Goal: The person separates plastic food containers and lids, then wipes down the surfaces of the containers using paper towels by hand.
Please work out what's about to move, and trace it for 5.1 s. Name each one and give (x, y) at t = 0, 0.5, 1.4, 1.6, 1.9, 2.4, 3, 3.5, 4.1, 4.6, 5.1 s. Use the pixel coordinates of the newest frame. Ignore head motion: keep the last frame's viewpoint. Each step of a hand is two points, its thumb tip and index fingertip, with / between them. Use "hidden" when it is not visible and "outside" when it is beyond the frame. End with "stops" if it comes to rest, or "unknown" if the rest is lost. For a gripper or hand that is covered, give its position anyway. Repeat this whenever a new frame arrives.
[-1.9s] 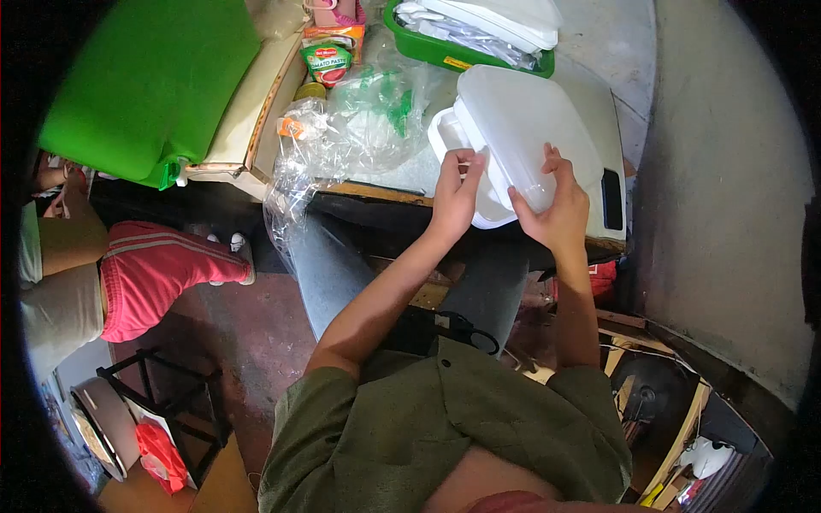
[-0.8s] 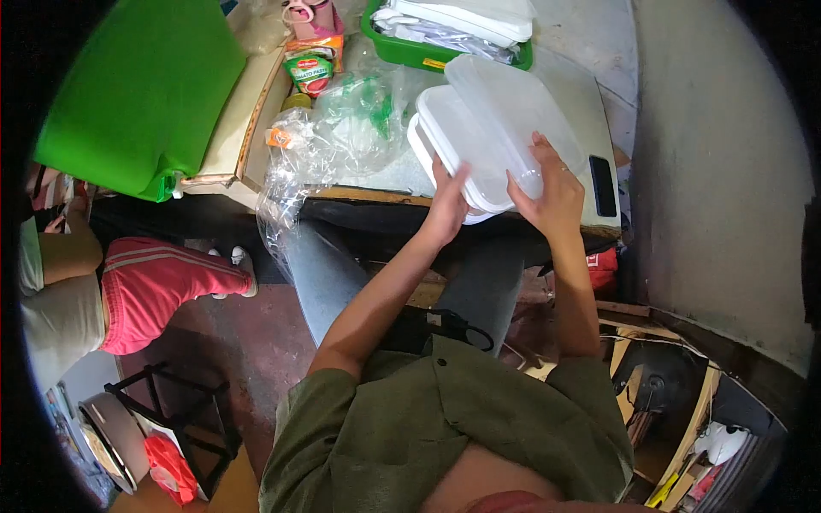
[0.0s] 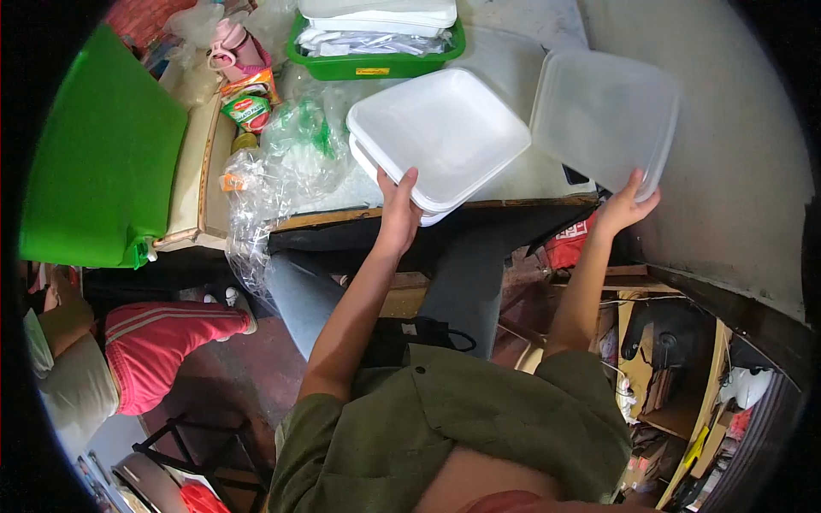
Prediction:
clear plastic lid: (604, 121) (582, 158) (567, 154) stops
clear plastic lid: (439, 137) (440, 137) (439, 136) (440, 136) (440, 135) (437, 133) (435, 134) (437, 133) (403, 162) (417, 162) (412, 158)
white plastic food tray: (439, 140) (440, 139) (439, 139) (440, 138) (440, 137) (437, 135) (435, 137) (437, 136) (404, 165) stops
left hand: (414, 171)/(391, 155) (414, 171)/(393, 154) (411, 170)/(396, 153) (409, 170)/(396, 152) (383, 173)/(400, 154) (396, 172)/(385, 156) (392, 169)/(388, 155) (393, 170)/(391, 155) (313, 179)/(357, 151) (338, 179)/(348, 153) (330, 173)/(348, 153)
right hand: (639, 170)/(648, 177) (601, 212)/(602, 207) (573, 202)/(558, 212) (541, 210)/(540, 217) (427, 205)/(438, 170) (426, 205)/(416, 171) (433, 210)/(430, 174) (420, 204)/(422, 173) (422, 265)/(420, 235) (337, 181)/(329, 159) (321, 171)/(330, 170)

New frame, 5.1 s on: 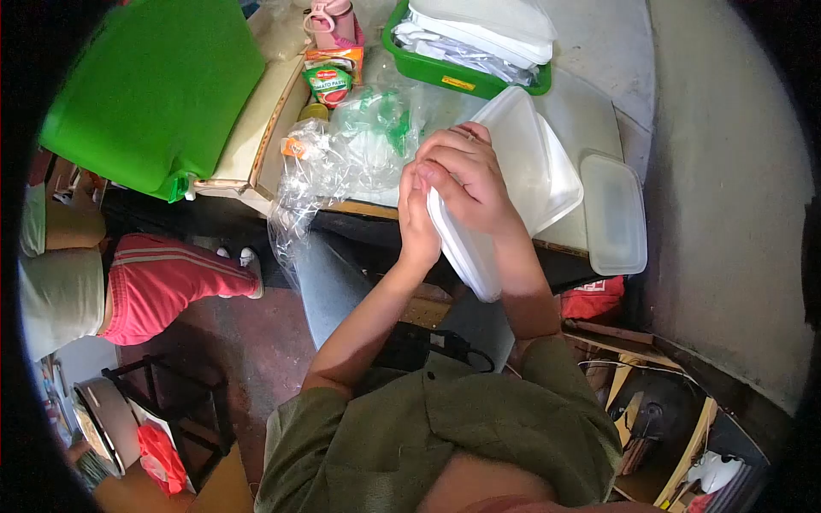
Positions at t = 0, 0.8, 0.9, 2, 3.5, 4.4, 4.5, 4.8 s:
clear plastic lid: (503, 186) (502, 187) (505, 188) (524, 210) (514, 226) (495, 216) stops
white plastic food tray: (498, 190) (497, 191) (500, 191) (515, 207) (508, 221) (492, 214) stops
left hand: (417, 173)/(436, 159) (428, 191)/(429, 170) (425, 189)/(431, 169) (443, 137)/(445, 106) (431, 148)/(455, 146) (402, 167)/(446, 162) (401, 169)/(445, 162) (401, 162)/(445, 156)
right hand: (420, 171)/(425, 172) (410, 208)/(431, 197) (419, 203)/(434, 193) (487, 116)/(491, 107) (431, 166)/(440, 169) (506, 88)/(523, 104) (506, 90)/(528, 104) (522, 94)/(539, 102)

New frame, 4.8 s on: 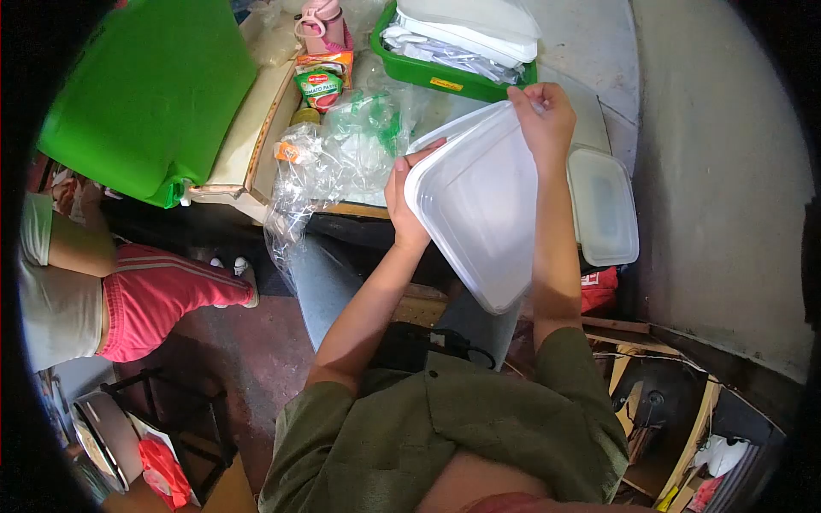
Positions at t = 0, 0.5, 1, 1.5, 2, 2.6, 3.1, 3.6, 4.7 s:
clear plastic lid: (490, 205) (498, 209) (619, 287) (638, 242) (616, 214) (603, 205) stops
white plastic food tray: (484, 205) (470, 189) (446, 180) (439, 198) (433, 213) (443, 214) (481, 208) (431, 231) (401, 229)
left hand: (396, 159)/(438, 152) (377, 164)/(410, 152) (358, 172)/(359, 154) (331, 198)/(343, 177) (325, 212)/(336, 192) (330, 210)/(340, 191) (374, 215)/(385, 201) (341, 262)/(358, 255) (322, 271)/(337, 262)
right hand: (510, 90)/(527, 97) (540, 83)/(555, 98) (727, 271)/(724, 260) (681, 315)/(675, 308) (660, 271)/(656, 268) (638, 244)/(643, 247) (551, 246)/(557, 223) (539, 67)/(530, 69) (499, 21)/(495, 26)

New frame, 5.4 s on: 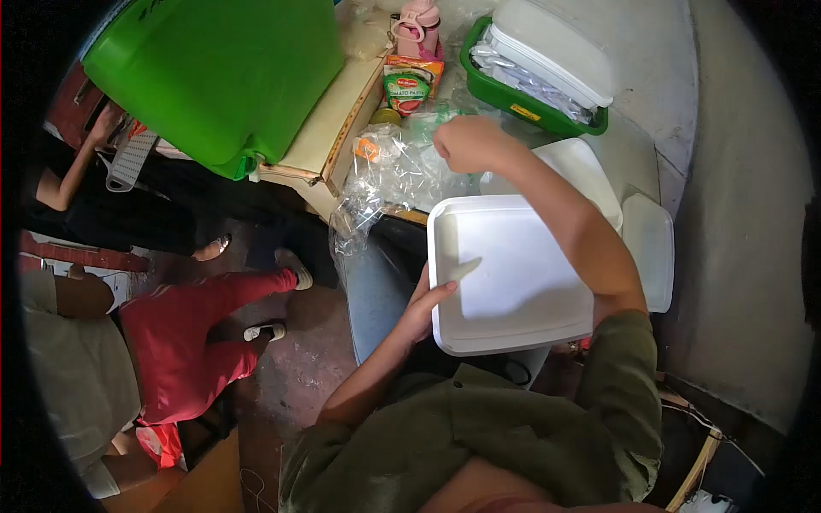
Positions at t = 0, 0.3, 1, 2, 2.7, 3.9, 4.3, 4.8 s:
white plastic food tray: (511, 273) (508, 277) (502, 273) (515, 256) (544, 255) (551, 259) (546, 242) (556, 239)
white paper towel: hidden hidden hidden (466, 101) (532, 250) (526, 228) (605, 252) (505, 296)
left hand: (450, 285)/(446, 257) (453, 284)/(448, 254) (450, 280)/(447, 254) (458, 259)/(453, 239) (488, 266)/(480, 242) (496, 280)/(487, 249) (493, 256)/(485, 237) (501, 237)/(493, 225)
right hand: (446, 154)/(444, 150) (474, 151)/(466, 149) (441, 151)/(432, 151) (483, 95)/(492, 93) (510, 268)/(529, 238) (537, 249)/(531, 218) (584, 271)/(584, 261) (517, 306)/(503, 298)

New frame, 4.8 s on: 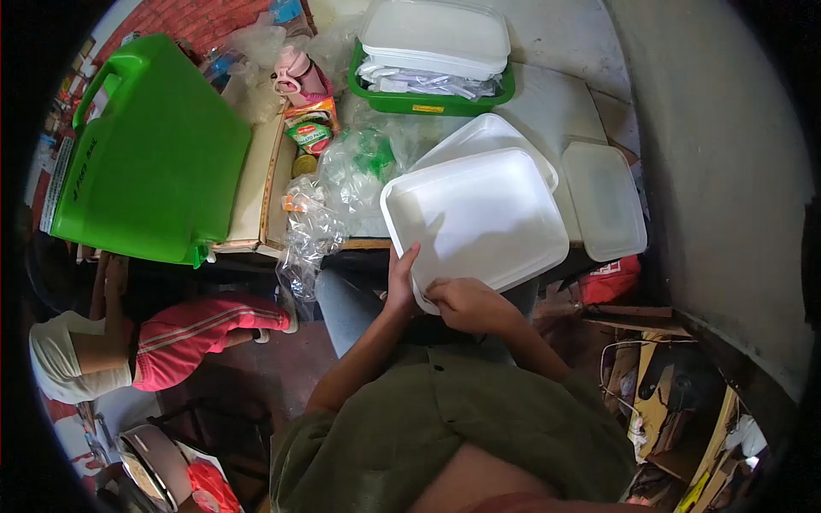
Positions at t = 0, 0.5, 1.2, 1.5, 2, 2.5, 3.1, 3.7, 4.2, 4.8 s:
white plastic food tray: (475, 227) (482, 229) (473, 218) (471, 212) (417, 204) (399, 202) (397, 204) (415, 215) (458, 220) (438, 203)
white paper towel: (432, 298) (435, 294) (418, 262) (418, 255) (462, 242) (487, 208) (486, 200) (473, 134) (365, 188) (345, 223)
left hand: (414, 245)/(413, 233) (419, 242)/(421, 231) (397, 237)/(395, 218) (387, 234)/(382, 213) (339, 245)/(334, 223) (318, 254)/(311, 232) (323, 258)/(308, 236) (329, 262)/(330, 240) (367, 250)/(360, 222) (338, 249)/(351, 222)
right hand: (444, 304)/(433, 300) (438, 302)/(427, 286) (420, 276)/(402, 251) (416, 278)/(399, 250) (454, 280)/(465, 265) (479, 241)/(487, 226) (484, 226)/(489, 206) (449, 171)/(469, 133) (364, 250)/(358, 196) (368, 289)/(351, 233)

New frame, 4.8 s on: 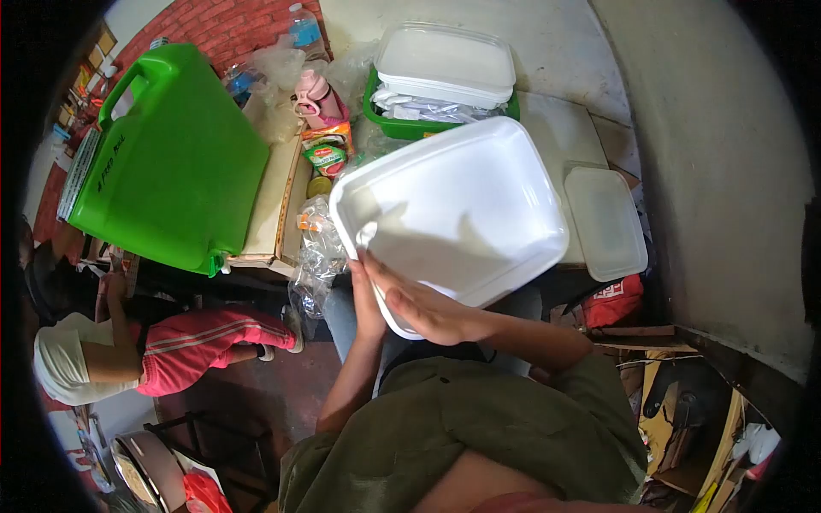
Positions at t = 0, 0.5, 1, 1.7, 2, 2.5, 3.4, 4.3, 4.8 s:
white plastic food tray: (449, 223) (417, 216) (390, 234) (429, 251) (460, 263) (443, 257) (461, 249) (397, 190) (400, 192)
white paper towel: (367, 236) (408, 294) (475, 246) (473, 175) (407, 186) (464, 185) (367, 183) (400, 279) (462, 228)
left hand: (355, 263)/(367, 240) (338, 254)/(328, 231) (307, 257)/(309, 234) (334, 250)/(347, 235) (371, 245)/(381, 232) (344, 245)/(360, 232) (369, 245)/(373, 225) (335, 257)/(346, 241) (325, 282)/(335, 253)
right hand: (387, 296)/(370, 247) (427, 340)/(411, 307) (482, 266)/(479, 257) (486, 203)/(462, 180) (444, 223)/(403, 202) (489, 218)/(458, 192) (386, 246)/(372, 200) (417, 326)/(403, 302) (455, 280)/(471, 237)

